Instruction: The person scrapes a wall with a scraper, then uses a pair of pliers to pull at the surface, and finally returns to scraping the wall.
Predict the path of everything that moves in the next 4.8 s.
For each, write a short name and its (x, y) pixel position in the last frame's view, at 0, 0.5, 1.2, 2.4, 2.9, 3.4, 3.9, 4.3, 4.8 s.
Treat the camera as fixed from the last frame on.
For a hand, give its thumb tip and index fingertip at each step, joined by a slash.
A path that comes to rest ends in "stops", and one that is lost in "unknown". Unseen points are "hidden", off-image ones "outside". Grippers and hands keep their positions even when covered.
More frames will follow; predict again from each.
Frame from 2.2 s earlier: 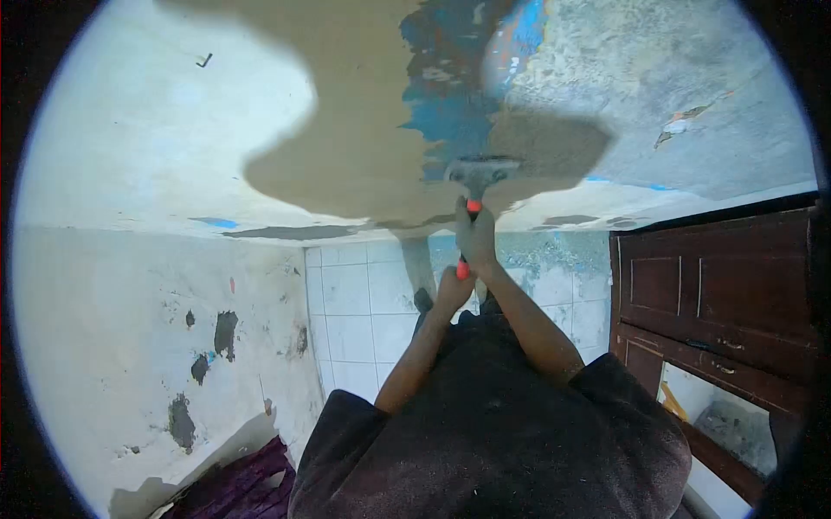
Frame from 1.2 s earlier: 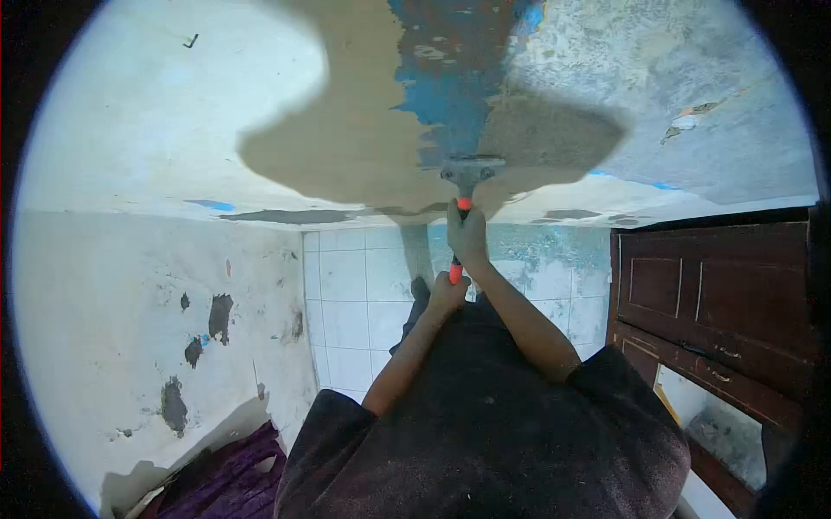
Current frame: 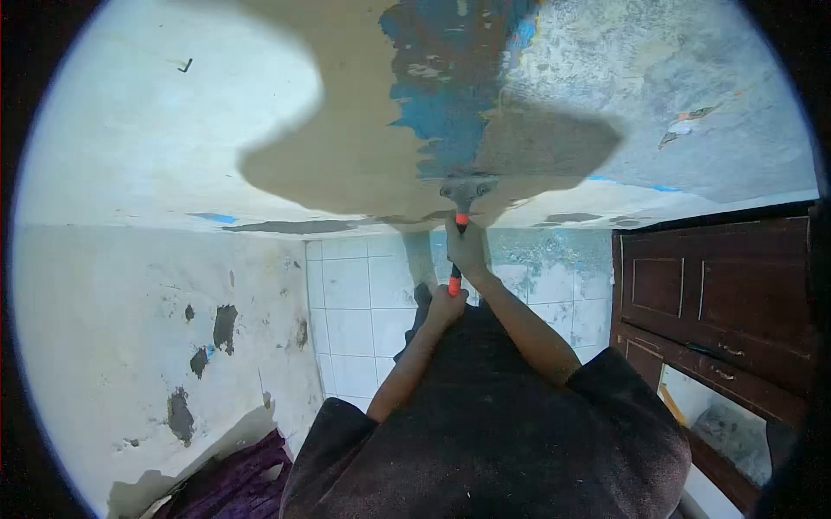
metal paint scraper with red and black handle: (462, 226) (464, 222) (495, 218) (532, 215) (515, 217) (521, 218) (529, 217) (515, 216) (519, 220)
left hand: (464, 290)/(459, 302) (460, 279)/(452, 287) (501, 275)/(499, 275) (507, 194)/(521, 190) (492, 194)/(508, 195) (499, 197)/(519, 200) (504, 193)/(523, 194) (489, 197)/(508, 198) (489, 199)/(509, 202)
right hand: (450, 217)/(450, 234) (450, 213)/(453, 232) (484, 205)/(483, 218) (587, 286)/(585, 261) (573, 289)/(571, 263) (570, 295)/(570, 271) (577, 291)/(576, 269) (566, 286)/(563, 265) (565, 288)/(564, 266)

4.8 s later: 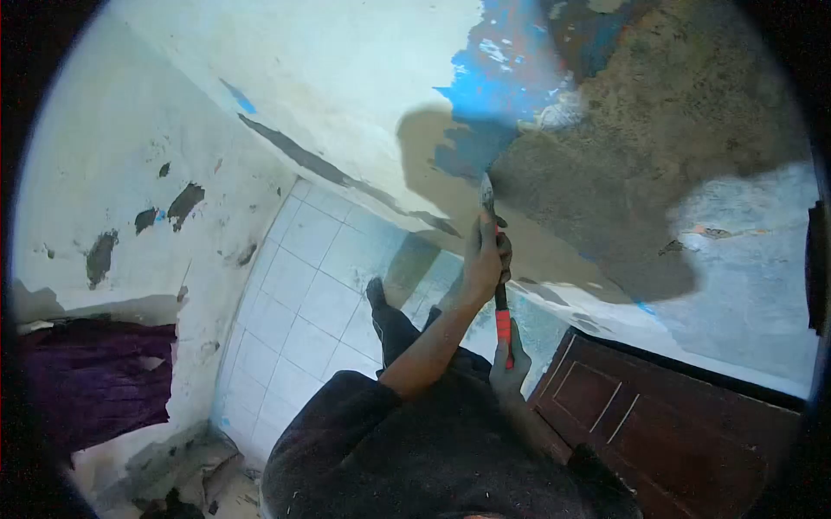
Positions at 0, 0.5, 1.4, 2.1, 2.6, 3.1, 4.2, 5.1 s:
metal paint scraper with red and black handle: (497, 249) (495, 245) (503, 253) (491, 247) (496, 252) (500, 249) (511, 255) (475, 239)
left hand: (482, 211)/(499, 226) (482, 213)/(498, 223) (492, 218)/(511, 229) (473, 210)/(495, 224) (479, 216)/(501, 228) (490, 217)/(507, 228) (502, 222)/(514, 237) (482, 207)/(486, 231)
right hand: (504, 336)/(514, 316) (505, 337)/(514, 316) (509, 335)/(518, 317) (495, 329)/(502, 312) (500, 335)/(509, 317) (509, 330)/(515, 312) (498, 337)/(494, 337) (428, 289)/(429, 298)

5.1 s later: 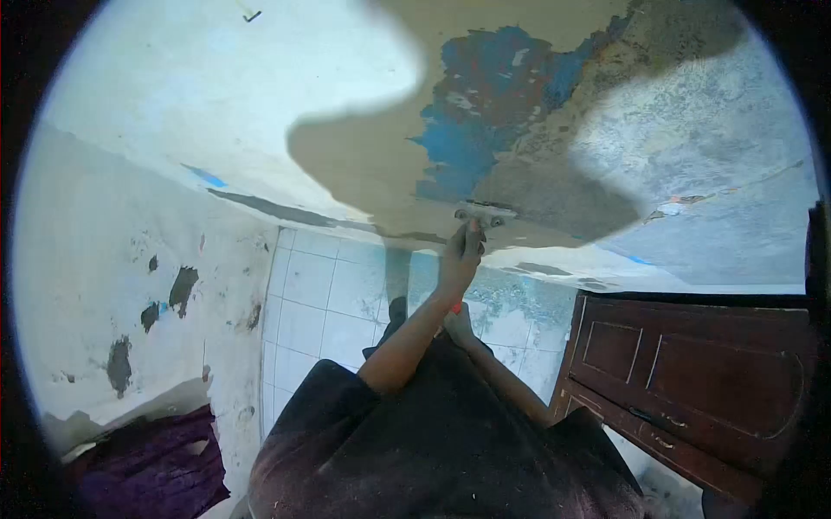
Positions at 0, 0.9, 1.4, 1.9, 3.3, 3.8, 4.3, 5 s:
metal paint scraper with red and black handle: (471, 250) (467, 252) (469, 253) (461, 254) (425, 250) stops
left hand: (472, 225)/(481, 244) (472, 238)/(475, 255) (469, 237)/(474, 259) (460, 237)/(467, 260) (429, 234)/(430, 246) (431, 234)/(433, 239) (429, 235)/(429, 247) (427, 236)/(430, 250)
right hand: (440, 306)/(444, 313) (436, 309)/(438, 317) (441, 306)/(441, 313) (437, 305)/(437, 315) (392, 299)/(393, 300) (396, 291)/(400, 296) (395, 289)/(398, 295) (393, 296)/(393, 298)

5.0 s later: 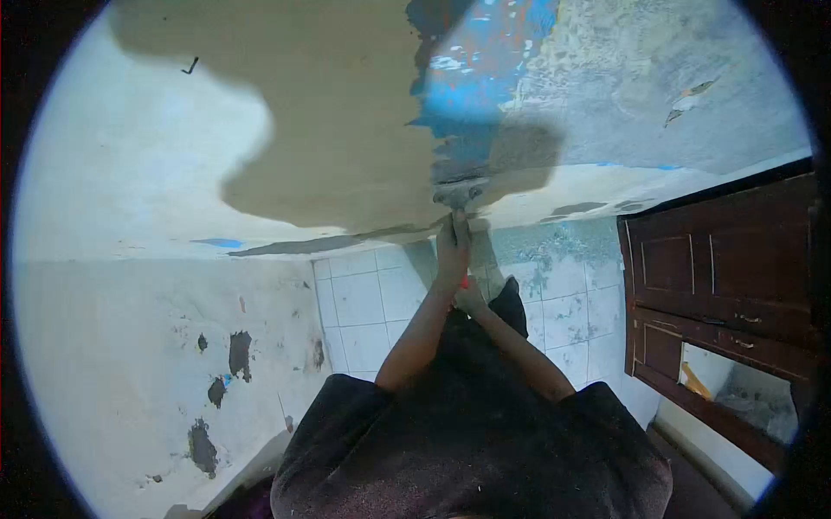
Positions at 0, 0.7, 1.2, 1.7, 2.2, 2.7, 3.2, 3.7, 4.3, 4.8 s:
metal paint scraper with red and black handle: (461, 228) (468, 207) (466, 222) (467, 226) (481, 220) (484, 227) (495, 219) (487, 226) (483, 223) (495, 206)
left hand: (460, 216)/(468, 228) (474, 189)/(474, 199) (469, 208)/(472, 219) (469, 210)/(470, 219) (486, 204)/(480, 204) (486, 213)/(483, 212) (501, 203)/(498, 203) (488, 213)/(489, 224) (487, 207)/(486, 224) (498, 190)/(497, 205)
right hand: (446, 286)/(448, 289) (444, 267)/(444, 269) (448, 278)/(453, 283) (448, 278)/(450, 283) (452, 261)/(455, 265) (459, 286)/(460, 282) (464, 274)/(464, 273) (463, 287)/(462, 292) (458, 280)/(462, 284) unknown

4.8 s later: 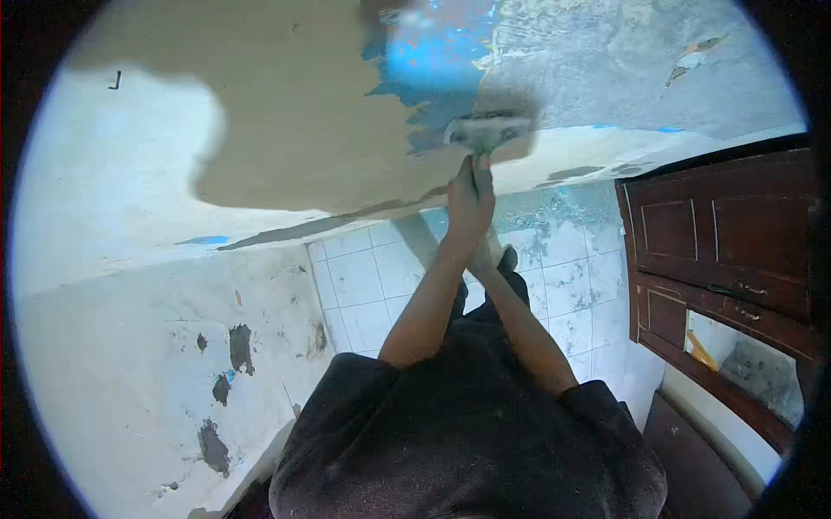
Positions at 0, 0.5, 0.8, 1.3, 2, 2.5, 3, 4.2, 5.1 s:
metal paint scraper with red and black handle: (480, 176) (470, 193) (493, 173) (483, 196) (479, 191) (495, 147) (524, 180) (518, 176) (502, 179)
left hand: (483, 159)/(484, 176) (477, 176)/(475, 181) (503, 156)/(496, 159) (477, 179)/(488, 201) (477, 175)/(482, 188) (473, 142)/(503, 166) (492, 165)/(523, 173) (477, 167)/(512, 168) (469, 172)/(506, 172)

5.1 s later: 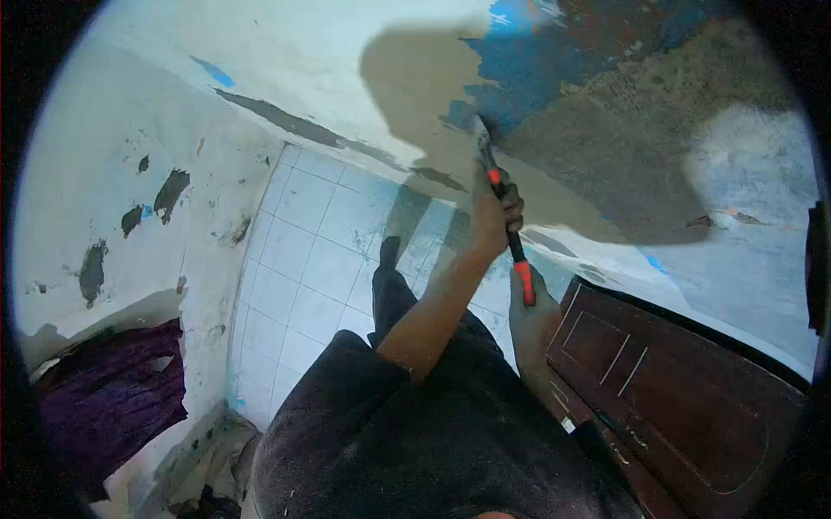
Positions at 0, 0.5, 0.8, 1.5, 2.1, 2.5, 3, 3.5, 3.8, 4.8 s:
metal paint scraper with red and black handle: (501, 193) (513, 202) (511, 201) (514, 204) (513, 200) (494, 182) (511, 197) (518, 204) (510, 199) (512, 199)

